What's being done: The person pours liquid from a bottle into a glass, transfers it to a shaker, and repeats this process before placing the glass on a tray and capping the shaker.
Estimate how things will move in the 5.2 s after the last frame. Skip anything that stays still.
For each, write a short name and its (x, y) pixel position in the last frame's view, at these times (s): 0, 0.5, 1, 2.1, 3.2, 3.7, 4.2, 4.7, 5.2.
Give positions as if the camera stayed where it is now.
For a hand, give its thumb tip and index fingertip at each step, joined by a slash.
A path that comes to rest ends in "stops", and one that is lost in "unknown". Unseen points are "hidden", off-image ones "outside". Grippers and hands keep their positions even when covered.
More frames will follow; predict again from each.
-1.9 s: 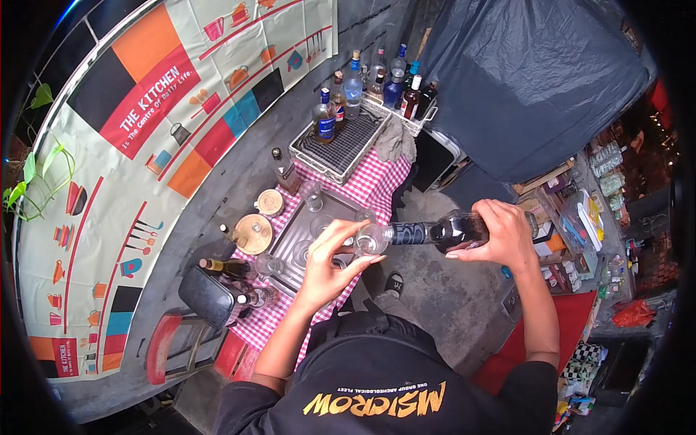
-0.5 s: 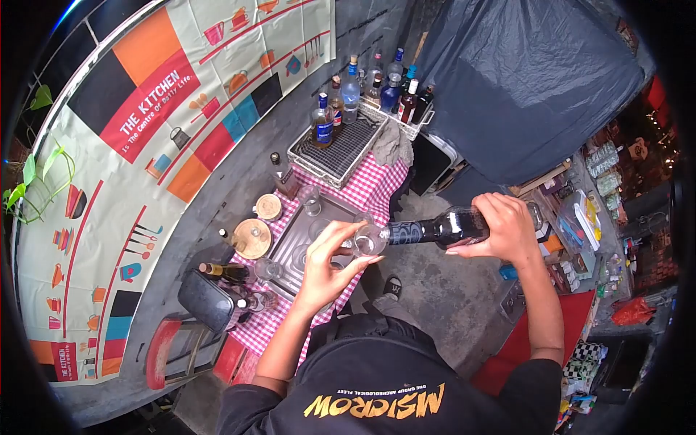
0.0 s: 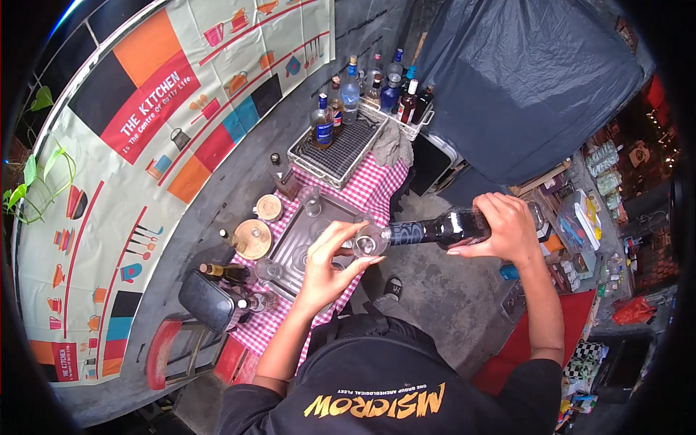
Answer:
dark liquor bottle: (449, 228) (448, 228) (448, 228) (449, 228) (448, 229) (444, 236) (421, 251) (353, 255) (269, 264)
small clear measuring glass: (369, 241) (368, 242) (367, 242) (367, 242) (367, 242) (366, 245) (357, 249) (294, 270) (242, 298)
left hand: (372, 261)/(366, 223) (374, 260)/(366, 223) (374, 260)/(366, 222) (370, 261)/(365, 224) (372, 260)/(365, 222) (370, 265)/(363, 227) (363, 270)/(353, 231) (306, 288)/(286, 257) (257, 307)/(234, 286)
right hand: (451, 254)/(481, 211) (452, 253)/(482, 212) (451, 253)/(480, 210) (451, 254)/(481, 211) (451, 253)/(481, 212) (444, 260)/(470, 221) (419, 281)/(436, 241) (359, 283)/(360, 251) (285, 283)/(290, 258)

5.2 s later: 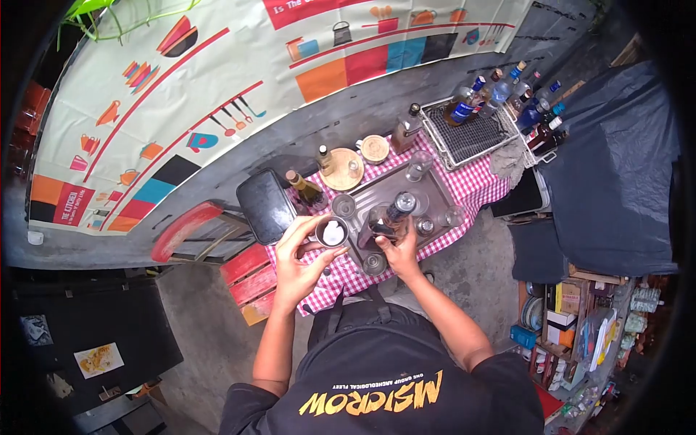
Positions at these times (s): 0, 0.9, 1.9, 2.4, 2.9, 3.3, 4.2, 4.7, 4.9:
dark liquor bottle: (391, 217) (358, 222) (367, 229) stops
small clear measuring glass: (332, 233) (317, 221) (349, 226) (380, 233) (407, 245) (431, 254) (446, 261) stops
metal cocktail shaker cup: (410, 242) (410, 242) (402, 244) (403, 245) (420, 249) (440, 262) (446, 264) stops
left hand: (342, 251)/(330, 216) (326, 237)/(313, 205) (355, 244)/(348, 209) (382, 253)/(379, 216) (407, 265)/(408, 228) (426, 272)/(433, 237) (437, 277)/(455, 247) stops
right hand: (375, 237)/(389, 214) (347, 235)/(363, 218) (393, 257)/(409, 228) (395, 257)/(409, 232) (404, 262)/(427, 233) (412, 277)/(440, 238) (421, 281)/(446, 239) stops

